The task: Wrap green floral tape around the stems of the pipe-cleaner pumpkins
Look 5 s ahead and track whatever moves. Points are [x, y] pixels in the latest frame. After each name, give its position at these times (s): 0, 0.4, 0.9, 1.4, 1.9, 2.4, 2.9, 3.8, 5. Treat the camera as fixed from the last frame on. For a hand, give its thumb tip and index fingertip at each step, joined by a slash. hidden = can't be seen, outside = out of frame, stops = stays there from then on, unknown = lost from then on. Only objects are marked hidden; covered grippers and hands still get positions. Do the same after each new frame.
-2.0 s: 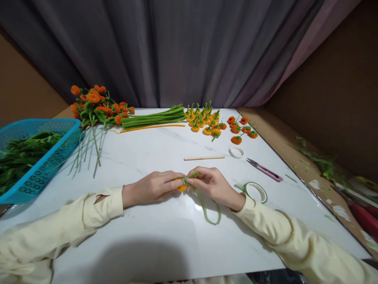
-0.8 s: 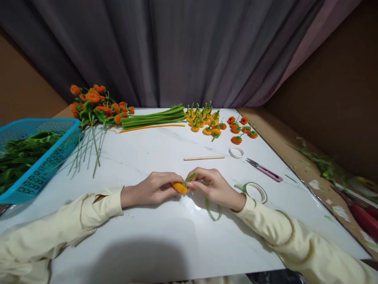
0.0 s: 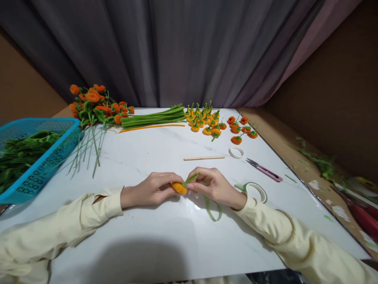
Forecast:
yellow-orange pipe-cleaner pumpkin with green stem: [180, 189] [180, 188] [180, 188] [181, 186] [178, 180] [178, 178] [178, 181] [176, 186] [173, 193]
strip of green floral tape: [211, 213] [211, 214] [211, 214] [210, 213] [211, 212] [212, 211] [213, 212] [203, 216] [215, 221]
left hand: [178, 190]/[182, 186] [179, 192]/[184, 185] [180, 193]/[183, 188] [176, 188]/[183, 185] [179, 183]/[182, 180] [181, 180]/[180, 179] [180, 182]/[180, 181] [178, 186]/[179, 190] [179, 193]/[180, 197]
right hand: [185, 187]/[188, 186] [187, 187]/[189, 187] [187, 187]/[188, 188] [183, 181]/[185, 186] [185, 179]/[185, 180] [186, 179]/[188, 179] [188, 182]/[188, 180] [196, 198]/[187, 190] [188, 192]/[183, 194]

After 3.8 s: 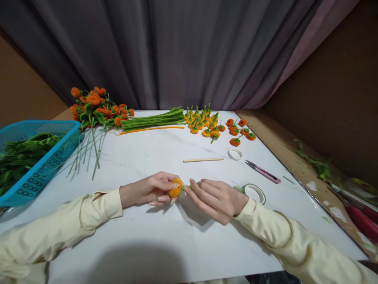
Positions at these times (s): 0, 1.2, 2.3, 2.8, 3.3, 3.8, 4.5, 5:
yellow-orange pipe-cleaner pumpkin with green stem: [176, 188] [173, 195] [172, 195] [168, 209] [170, 198] [165, 211] [161, 215] hidden
strip of green floral tape: [202, 218] [214, 222] [216, 223] [216, 230] [215, 230] [214, 232] [212, 234] [213, 231]
left hand: [178, 188]/[178, 192] [178, 195]/[180, 199] [178, 193]/[177, 198] [175, 202]/[177, 206] [177, 197]/[175, 200] [175, 210]/[173, 211] [173, 207]/[158, 216] unknown
right hand: [195, 200]/[186, 192] [187, 193]/[182, 196] [185, 192]/[181, 195] [189, 207]/[179, 205] [184, 196]/[179, 199] [186, 206]/[177, 208] [184, 208]/[178, 212] [182, 203]/[177, 208]

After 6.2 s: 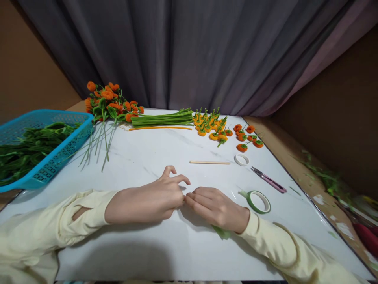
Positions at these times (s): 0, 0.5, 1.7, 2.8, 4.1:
strip of green floral tape: [221, 232] [220, 228] hidden [222, 224] hidden
left hand: [180, 199]/[172, 213] [181, 193]/[177, 201] [180, 196]/[173, 207] [182, 190]/[174, 199] [174, 193]/[175, 205]
right hand: [192, 206]/[184, 204] [196, 200]/[186, 199] [195, 205]/[185, 201] [197, 200]/[186, 197] [197, 200]/[187, 200]

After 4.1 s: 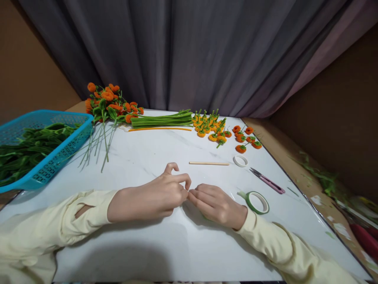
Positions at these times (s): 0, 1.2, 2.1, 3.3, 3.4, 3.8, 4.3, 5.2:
yellow-orange pipe-cleaner pumpkin with green stem: hidden hidden hidden [169, 204] [170, 203] [171, 192] [167, 185] [164, 188]
strip of green floral tape: hidden [194, 213] [192, 213] [197, 215] [204, 217] [202, 210] [201, 203] [192, 208]
pink thread snips: [268, 181] [268, 181] [268, 181] [268, 181] [268, 181] [268, 181] [266, 176] [218, 184]
left hand: [173, 194]/[174, 205] [176, 190]/[171, 201] [176, 186]/[178, 196] [183, 187]/[177, 196] [185, 185]/[178, 195] [191, 178]/[187, 187] [187, 175]/[182, 183] [186, 181]/[181, 189]
right hand: [195, 201]/[186, 201] [195, 198]/[185, 194] [194, 193]/[188, 194] [189, 192]/[191, 193] [190, 194]/[193, 193] [204, 195]/[200, 187] [272, 180]/[263, 178] [211, 189]/[214, 188]

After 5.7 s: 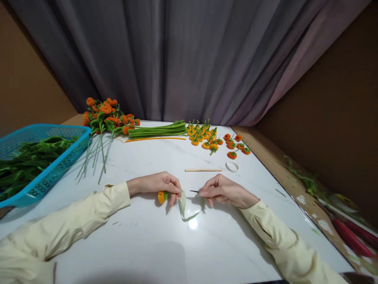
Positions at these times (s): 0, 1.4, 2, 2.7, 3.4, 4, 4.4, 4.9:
right hand: [200, 195]/[201, 199] [194, 195]/[198, 203] [193, 195]/[199, 203] [193, 194]/[194, 202] stops

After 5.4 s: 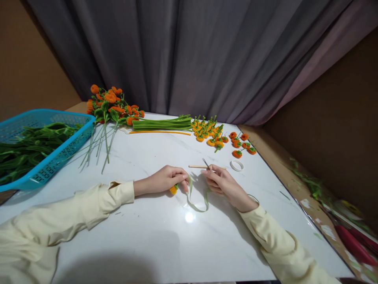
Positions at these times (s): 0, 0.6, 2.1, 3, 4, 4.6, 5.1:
strip of green floral tape: [196, 207] [195, 210] [196, 209] [277, 170] [272, 173] [272, 173] hidden
pink thread snips: [211, 170] [205, 180] [208, 178] [308, 165] hidden hidden hidden
right hand: [200, 173]/[212, 177] [189, 186]/[204, 187] [195, 184]/[208, 186] [297, 171]/[311, 171] [280, 172]/[289, 181] [281, 175]/[286, 182] [240, 161]/[238, 165]

